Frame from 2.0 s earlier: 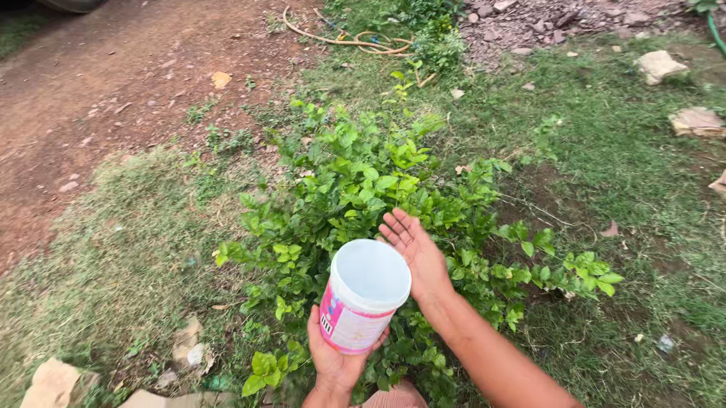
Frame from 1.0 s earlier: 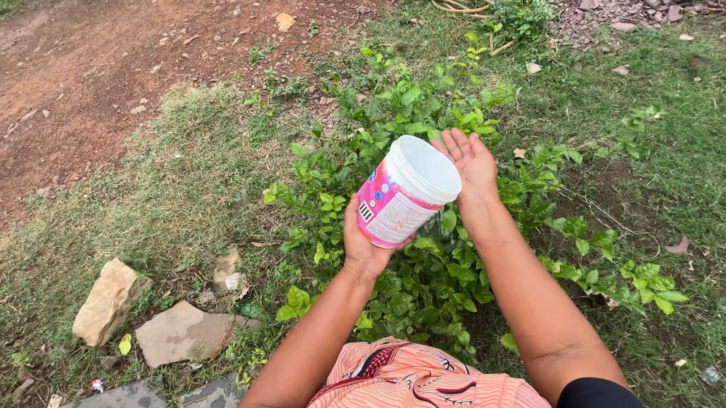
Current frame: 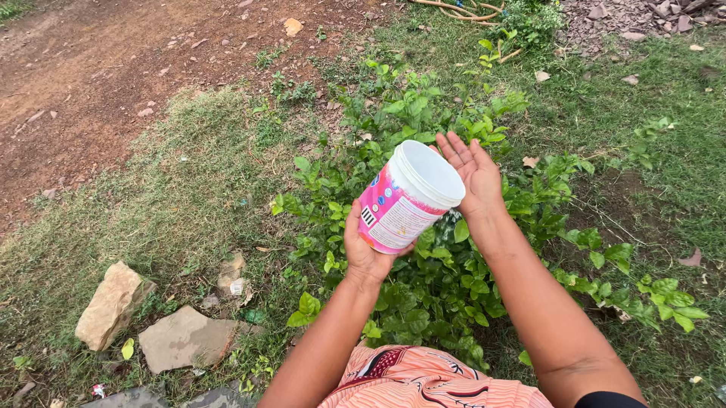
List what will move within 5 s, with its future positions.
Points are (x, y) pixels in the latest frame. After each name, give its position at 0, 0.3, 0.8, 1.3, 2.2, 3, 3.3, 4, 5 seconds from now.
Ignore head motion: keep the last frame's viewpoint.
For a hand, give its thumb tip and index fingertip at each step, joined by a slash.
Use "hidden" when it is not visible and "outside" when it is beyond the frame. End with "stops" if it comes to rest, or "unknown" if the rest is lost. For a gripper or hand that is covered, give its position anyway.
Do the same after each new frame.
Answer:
white plastic tub with pink label: (410, 197) (398, 192) (386, 188) (401, 189) (422, 179) (427, 180) (422, 174) (401, 181) (400, 180)
left hand: (354, 201)/(383, 189) (344, 192)/(373, 180) (333, 186)/(365, 181) (351, 188)/(384, 182) (377, 187)/(402, 179) (382, 184)/(409, 180) (377, 179)/(407, 177) (358, 185)/(384, 183) (357, 186)/(378, 181)
right hand: (475, 141)/(449, 135) (470, 133)/(447, 129) (464, 141)/(445, 140) (463, 139)/(449, 138) (467, 125)/(450, 124) (470, 130)/(452, 126) (472, 127)/(458, 121) (456, 133)/(437, 125) (463, 134)/(443, 129)

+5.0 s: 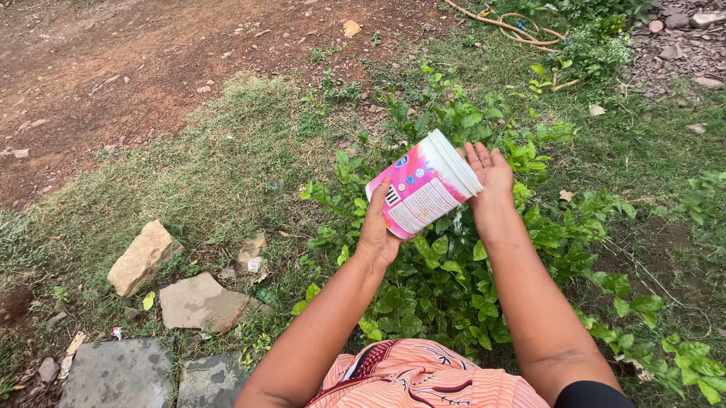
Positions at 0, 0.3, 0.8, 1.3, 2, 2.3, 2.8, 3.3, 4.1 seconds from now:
white plastic tub with pink label: (424, 185) (425, 185) (429, 183) (434, 178) (436, 178) (436, 179) (436, 180) (436, 176) (435, 171)
left hand: (382, 183)/(403, 183) (384, 182)/(405, 181) (392, 184)/(409, 182) (400, 178)/(414, 178) (405, 182)/(394, 178) (405, 185)/(391, 179) (405, 185)/(391, 180) (405, 182)/(388, 176) (407, 176)/(387, 168)

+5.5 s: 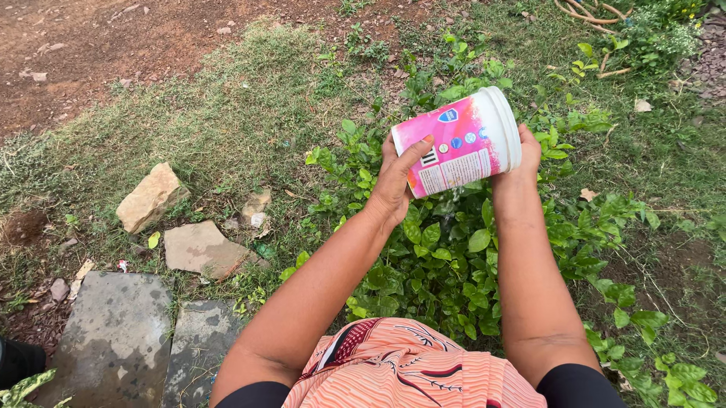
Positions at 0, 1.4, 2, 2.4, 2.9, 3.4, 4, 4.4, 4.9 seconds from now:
white plastic tub with pink label: (456, 143) (481, 128) (458, 126) (471, 132) (485, 128) (482, 124) (492, 132) (509, 137) (517, 145)
left hand: (425, 142)/(399, 130) (455, 124)/(420, 107) (429, 122)/(400, 109) (445, 127)/(408, 112) (463, 125)/(420, 104) (461, 123)/(417, 97) (475, 133)/(423, 94) (496, 142)/(438, 91) (507, 152)/(445, 94)
right hand: (525, 124)/(505, 114) (539, 109)/(523, 90) (516, 107)/(499, 95) (527, 119)/(511, 101) (541, 112)/(526, 93) (531, 95)/(518, 84) (529, 101)/(515, 90) (541, 105)/(526, 92) (544, 113)/(528, 99)

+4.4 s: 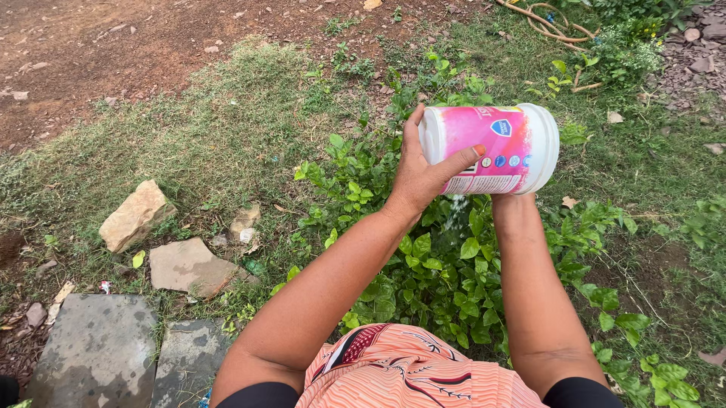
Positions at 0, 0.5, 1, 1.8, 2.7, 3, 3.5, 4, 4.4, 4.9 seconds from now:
white plastic tub with pink label: (489, 148) (496, 156) (466, 163) (379, 228) (189, 283) (124, 313) (51, 354) outside outside outside
left hand: (477, 153)/(421, 107) (487, 163)/(428, 109) (448, 158)/(407, 132) (322, 235)/(354, 223) (153, 312)/(179, 291) (94, 352)/(122, 329) (42, 405)/(71, 382) outside outside outside
right hand: (518, 119)/(504, 107) (522, 126)/(506, 114) (504, 145)/(487, 135) (455, 200)/(455, 180) (216, 293)/(206, 277) (149, 321)/(135, 306) (63, 353)/(54, 339) outside outside outside

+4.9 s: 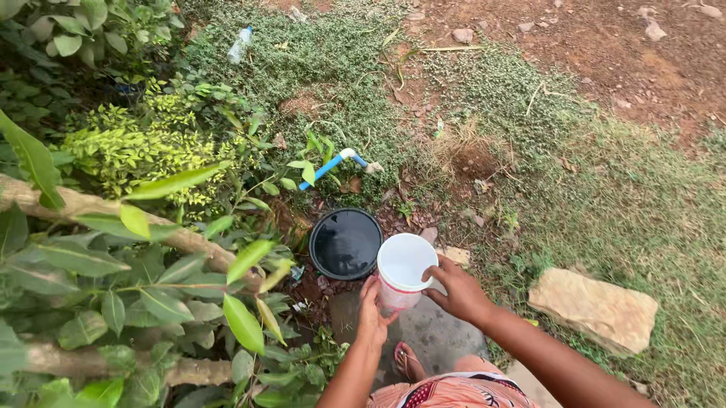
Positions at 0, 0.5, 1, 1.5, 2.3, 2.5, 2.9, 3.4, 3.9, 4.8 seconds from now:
white plastic tub with pink label: (405, 272) (350, 223) (316, 218) (296, 214) (305, 197) (303, 199) (303, 201) stops
left hand: (376, 283)/(374, 277) (341, 260)/(336, 262) (312, 224)/(300, 226) (292, 221)/(281, 225) (301, 206)/(289, 199) (300, 208)/(287, 202) stops
right hand: (425, 292)/(427, 275) (360, 232)/(360, 223) (332, 231)/(322, 220) (326, 228)/(325, 226) (324, 209)/(322, 200) (348, 230)/(344, 228) (345, 238)/(341, 232) (349, 249)/(344, 241) (323, 219)/(313, 201) (319, 214)/(317, 208)

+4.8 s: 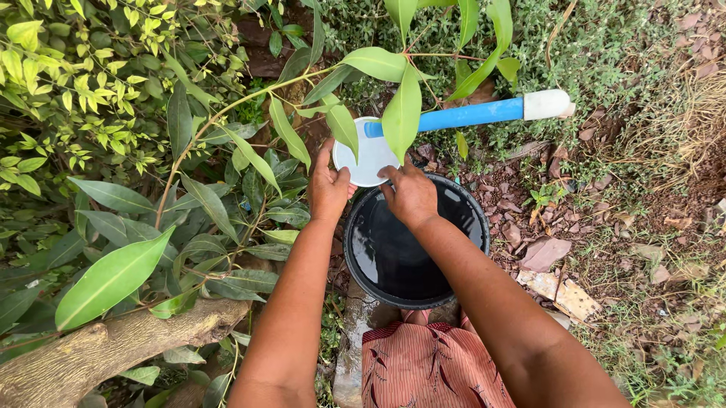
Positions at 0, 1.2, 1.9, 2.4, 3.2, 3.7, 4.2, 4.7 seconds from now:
white plastic tub with pink label: (365, 153) (366, 162) (430, 289) outside hidden hidden hidden outside
left hand: (348, 170)/(333, 137) (345, 181)/(333, 153) (400, 311)/(375, 268) outside unknown
right hand: (383, 188)/(382, 175) (386, 197)/(387, 187) (455, 341)/(464, 329) outside unknown

